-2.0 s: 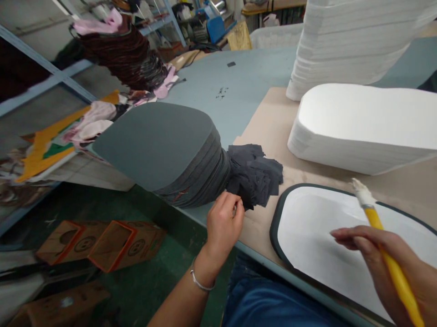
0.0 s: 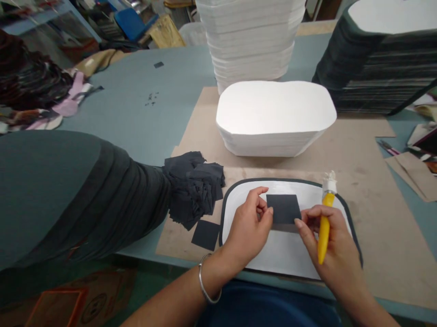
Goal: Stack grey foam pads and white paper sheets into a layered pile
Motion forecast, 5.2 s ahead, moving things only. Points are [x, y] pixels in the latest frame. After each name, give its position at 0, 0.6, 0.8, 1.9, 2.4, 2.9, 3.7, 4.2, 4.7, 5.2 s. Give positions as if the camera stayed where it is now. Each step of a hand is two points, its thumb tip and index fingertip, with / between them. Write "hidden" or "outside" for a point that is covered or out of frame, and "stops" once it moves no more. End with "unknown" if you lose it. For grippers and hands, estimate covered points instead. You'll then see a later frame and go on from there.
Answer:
yellow-handled glue brush: [326, 219] [311, 197] [318, 198] [231, 215] [135, 208] [368, 245] [374, 222] [383, 222] [304, 144] [226, 67]
small dark square patch: [283, 209] [283, 191] [282, 191] [281, 199] [281, 199] [281, 199] hidden hidden hidden hidden
dark grey oval foam pad: [38, 191] [38, 191] [38, 191] [22, 184] [53, 209] [247, 255] [292, 228] [293, 229] [285, 214] [285, 214]
left hand: [270, 209]/[269, 191] [270, 196]/[273, 179] [271, 197]/[270, 179] outside/[9, 231] [159, 276]/[165, 271] [172, 232]/[205, 233] [228, 202]/[222, 212] [225, 202]/[220, 211] [284, 161]/[284, 145] [293, 150]/[285, 138]
right hand: [298, 222]/[308, 216] [293, 204]/[295, 199] [294, 205]/[302, 200] [197, 238]/[211, 219] [105, 226]/[106, 215] [334, 236]/[345, 240] [350, 226]/[358, 224] [352, 226]/[358, 224] unknown

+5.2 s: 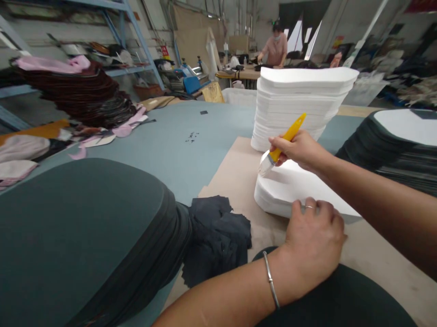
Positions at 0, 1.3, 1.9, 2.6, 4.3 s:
yellow-handled glue brush: [283, 144] [419, 191] outside outside outside
white oval paper sheet: [306, 185] [306, 185] [306, 185] [305, 172] [364, 233]
left hand: [346, 232]/[333, 214] [340, 198]/[324, 202] [332, 172]/[314, 179] [373, 184]/[364, 177] unknown
right hand: [266, 139]/[272, 150] [391, 188]/[404, 200] [413, 199]/[399, 201] outside outside

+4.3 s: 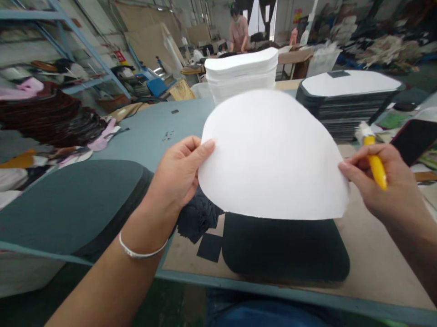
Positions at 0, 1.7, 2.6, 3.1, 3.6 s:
yellow-handled glue brush: [373, 156] hidden [299, 191] [295, 204] [292, 217]
white oval paper sheet: [273, 159] [286, 237] [270, 235] stops

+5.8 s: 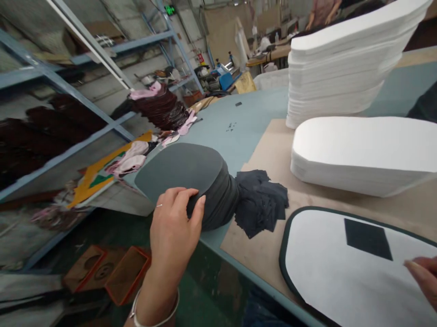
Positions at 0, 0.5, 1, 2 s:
yellow-handled glue brush: hidden [286, 205] [373, 234] outside
dark grey oval foam pad: [179, 173] [194, 178] [250, 219] [381, 288]
left hand: [202, 196]/[197, 191] [225, 206]/[229, 203] [221, 217]/[247, 218] [295, 232]/[284, 241]

